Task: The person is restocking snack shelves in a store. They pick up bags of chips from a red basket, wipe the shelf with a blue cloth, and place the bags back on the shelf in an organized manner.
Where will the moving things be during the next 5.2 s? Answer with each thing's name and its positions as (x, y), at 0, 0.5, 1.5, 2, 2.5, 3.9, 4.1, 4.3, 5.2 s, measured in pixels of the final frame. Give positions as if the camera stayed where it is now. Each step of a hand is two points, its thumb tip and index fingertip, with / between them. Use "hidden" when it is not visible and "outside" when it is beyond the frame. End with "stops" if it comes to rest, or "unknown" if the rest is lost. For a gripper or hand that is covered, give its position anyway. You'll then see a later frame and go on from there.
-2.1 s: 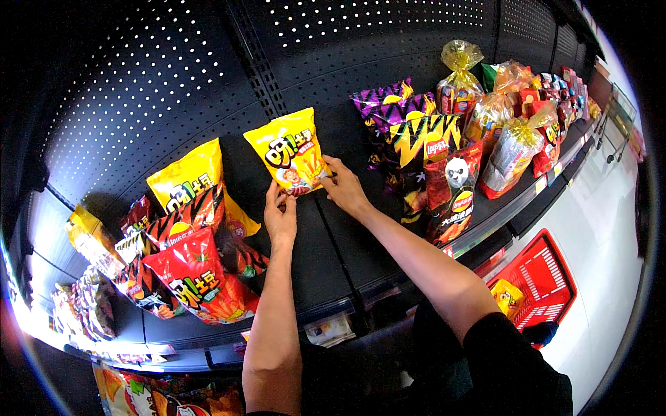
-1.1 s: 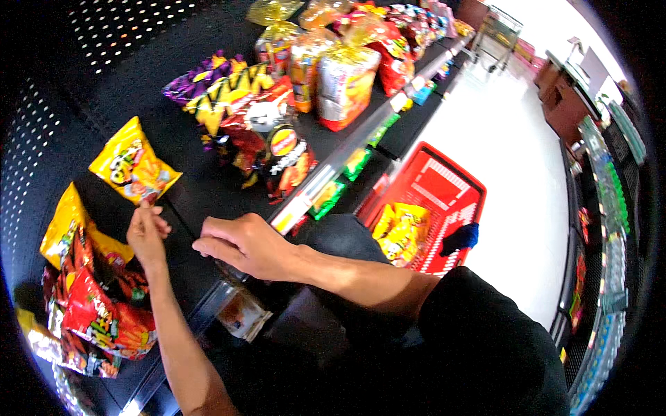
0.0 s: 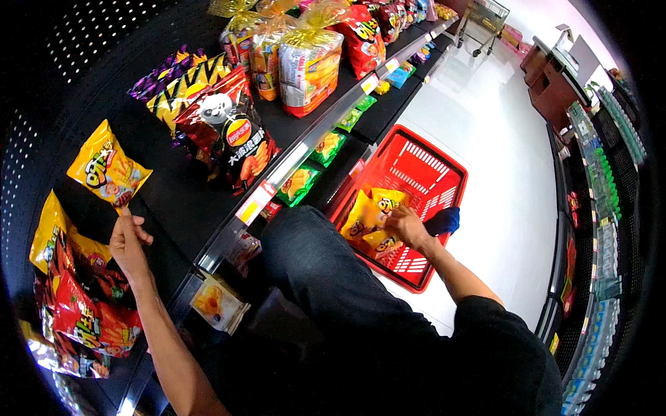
yellow chip bag: (108, 170) (103, 174) (91, 153) stops
yellow chip bag: (366, 216) (393, 173) (125, 210) (137, 192) (122, 179) stops
left hand: (126, 211)/(140, 219) (126, 207)/(143, 217) (149, 229)/(133, 209) (148, 229)/(135, 212) (130, 213)/(114, 203) (131, 214)/(116, 205) (130, 216)/(113, 209) (130, 217)/(113, 211) (122, 211)/(135, 222)
right hand: (392, 230)/(390, 227) (451, 136)/(449, 135) (114, 177)/(99, 167) (165, 195)/(165, 169) (149, 184)/(148, 162) (159, 189)/(153, 166) (159, 192)/(154, 169) (161, 191)/(159, 168) (378, 200)/(376, 193)

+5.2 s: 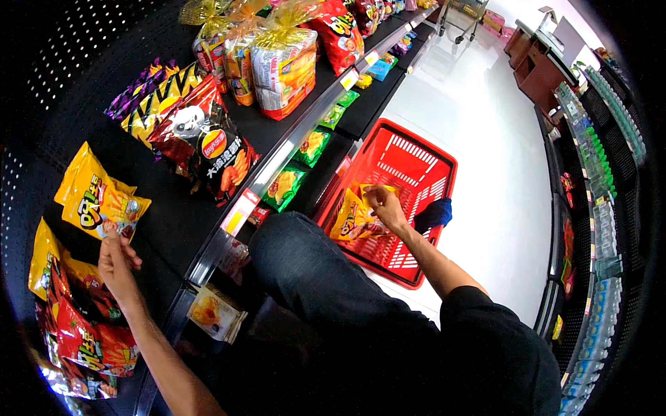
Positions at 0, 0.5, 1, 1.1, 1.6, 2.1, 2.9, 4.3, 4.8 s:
yellow chip bag: (104, 204) (102, 208) (80, 189) stops
yellow chip bag: (357, 215) (361, 216) (385, 182) (372, 171) (122, 236) (113, 222) (113, 214) (114, 213) (110, 222)
yellow chip bag: hidden hidden (352, 228) (352, 228) (352, 228) (352, 228) (352, 228) (380, 209) (364, 215)
left hand: (109, 234)/(123, 243) (129, 234)/(142, 240) (164, 236)/(171, 239) (189, 246)/(188, 236) (165, 274)/(149, 245) (139, 253)/(128, 240) (132, 247)/(119, 241) (127, 241)/(140, 257) (143, 240)/(154, 256)
right hand: (366, 197)/(363, 190) (362, 208)/(362, 200) (415, 150)/(409, 151) (416, 130)/(407, 128) (118, 180)/(118, 176) (133, 208)/(137, 187) (152, 226)/(145, 197) (387, 197)/(387, 193) (379, 215)/(378, 219)

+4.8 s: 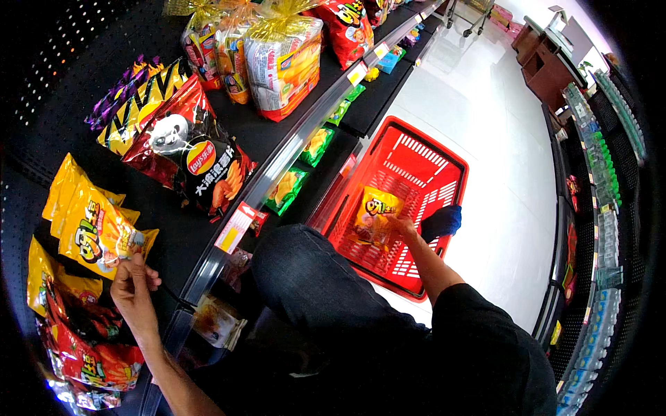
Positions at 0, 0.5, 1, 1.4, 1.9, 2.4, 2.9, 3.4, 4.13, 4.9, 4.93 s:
yellow chip bag: (102, 233) (105, 227) (105, 228) (85, 205) stops
yellow chip bag: (377, 217) (376, 219) (394, 213) (427, 178) (103, 281) (110, 256) (112, 247) (110, 244) (113, 240) stops
left hand: (137, 253)/(149, 269) (145, 254)/(155, 272) (155, 256)/(163, 272) (160, 267)/(165, 269) (149, 306)/(128, 269) (147, 283)/(129, 264) (144, 278)/(127, 265) (140, 273)/(121, 259) (148, 276)/(126, 263) (147, 284)/(127, 279) (147, 285)/(127, 280)
right hand: (392, 217)/(391, 221) (391, 211)/(391, 210) (408, 210)/(408, 205) (484, 164)/(476, 141) (118, 222)/(111, 210) (157, 257)/(146, 205) (163, 262)/(154, 213) (161, 255)/(144, 217) (167, 245)/(158, 215) (174, 247)/(156, 212) (174, 247)/(156, 213)

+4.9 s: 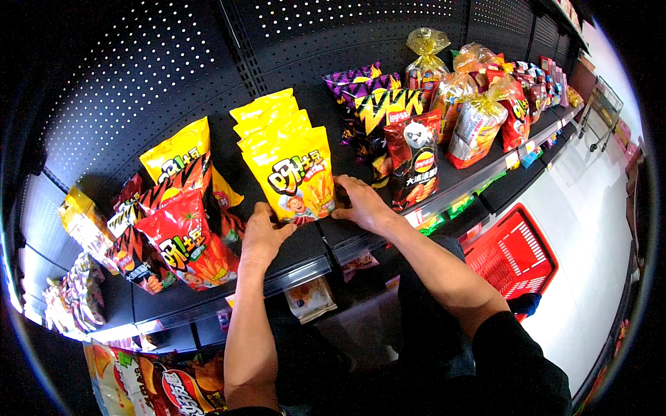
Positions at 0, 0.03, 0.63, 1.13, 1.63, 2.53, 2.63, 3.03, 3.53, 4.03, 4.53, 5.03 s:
red shopping basket: (511, 258) (511, 258) (511, 258) (512, 272) (521, 265) (517, 254) (515, 252) (529, 258) (528, 263) (531, 255) stops
blue cloth: (524, 304) (524, 304) (524, 304) (524, 304) (524, 304) (524, 304) (524, 304) (524, 304) (524, 304) (551, 281) (561, 265) (522, 273)
left hand: (292, 227)/(272, 213) (291, 227)/(271, 213) (298, 230)/(288, 252) (338, 252)/(328, 266) (372, 285)/(365, 291) unknown
right hand: (336, 214)/(336, 181) (337, 214)/(337, 181) (465, 286)/(475, 270) (454, 310)/(457, 306) (485, 288)/(490, 284) (488, 298)/(490, 291) (489, 301)/(490, 294) (487, 297)/(486, 294) (474, 296)/(473, 290) (546, 287)/(558, 275) (564, 260)/(562, 250) (532, 225)/(524, 198)

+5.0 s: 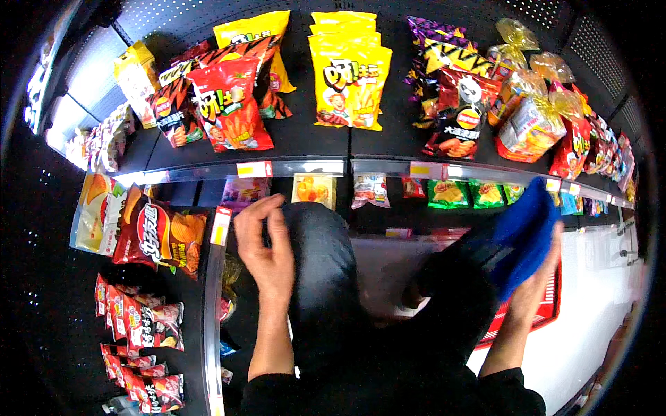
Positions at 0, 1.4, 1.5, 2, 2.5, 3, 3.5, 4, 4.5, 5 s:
blue cloth: (520, 235) (344, 230) (344, 232) (346, 222) (313, 225) (272, 232) (320, 209) (332, 231) (337, 258) (348, 256)
cream and gold snack pack: (313, 190) (312, 218) (312, 219) (310, 223) (310, 237) (304, 226) (303, 232) (299, 232) (302, 217) (307, 206)
left hand: (275, 210)/(278, 202) (298, 212)/(297, 218) (298, 211)/(298, 220) (295, 232)/(297, 232) (301, 249)/(296, 241) (292, 254)/(282, 238) (297, 252)/(286, 237) (288, 258)/(287, 250) (287, 222)/(291, 220) (280, 211)/(276, 210)
right hand: (544, 235)/(546, 210) (342, 224)/(350, 229) (341, 226)/(351, 231) (344, 226)/(354, 224) (320, 232)/(313, 219) (283, 235)/(276, 226) (328, 186)/(327, 179) (335, 224)/(343, 217) (335, 249)/(338, 243) (350, 258)/(351, 253)

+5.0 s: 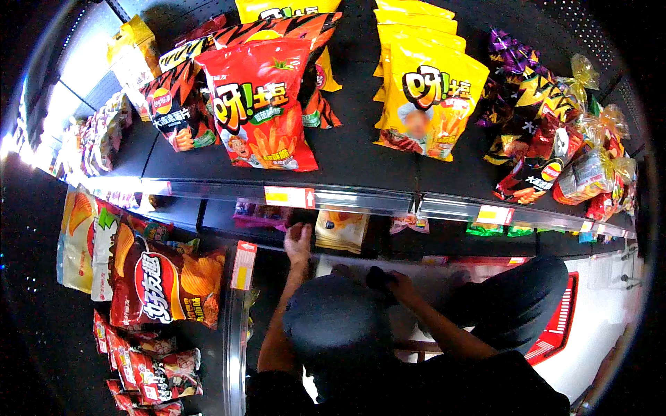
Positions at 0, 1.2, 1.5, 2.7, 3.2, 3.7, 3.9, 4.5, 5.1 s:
blue cloth: (379, 280) (371, 281) (373, 281) (373, 283) (369, 284) (372, 239) (361, 234) (389, 235) (361, 225)
pink snack pack: (262, 215) (274, 234) (276, 230) (271, 231) (272, 230) (307, 239) (322, 243) (339, 245) (375, 259)
left hand: (306, 225)/(302, 222) (283, 259)/(280, 256) (284, 250)/(278, 244) (275, 255)/(269, 245) (274, 239)/(268, 235) (277, 250)/(298, 244) (295, 245)/(319, 242) (316, 247)/(326, 242) (349, 259)/(347, 248)
right hand: (381, 282)/(382, 275) (375, 298)/(372, 282) (377, 292)/(374, 281) (376, 295)/(374, 284) (377, 292)/(376, 281) (373, 246)/(376, 230) (352, 248)/(359, 231) (375, 258)/(378, 242) (345, 240)/(339, 222)

